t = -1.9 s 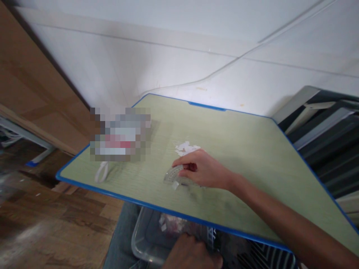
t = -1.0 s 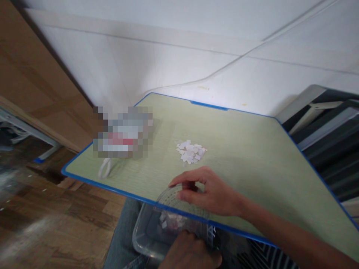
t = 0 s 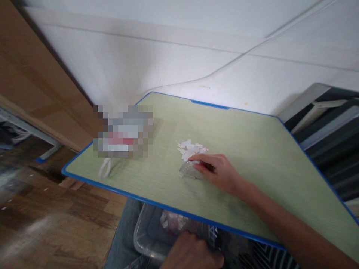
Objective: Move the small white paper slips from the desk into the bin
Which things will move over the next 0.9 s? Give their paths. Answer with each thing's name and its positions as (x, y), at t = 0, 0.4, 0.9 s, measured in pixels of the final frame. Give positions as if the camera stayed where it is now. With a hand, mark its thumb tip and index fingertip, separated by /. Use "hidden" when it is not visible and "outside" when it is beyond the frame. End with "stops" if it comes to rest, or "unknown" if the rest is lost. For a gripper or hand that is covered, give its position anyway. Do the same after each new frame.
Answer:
clear plastic protractor: (192, 170) (185, 199) (213, 159)
right hand: (194, 164)/(187, 162) (184, 194)/(176, 190) (213, 152)/(205, 152)

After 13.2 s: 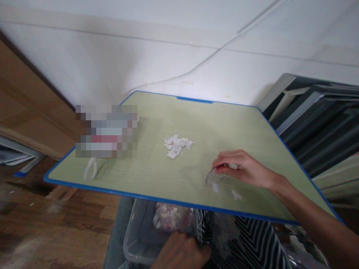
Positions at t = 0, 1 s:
clear plastic protractor: (220, 176) (239, 188)
right hand: (214, 170)/(213, 173) (235, 176)/(233, 177)

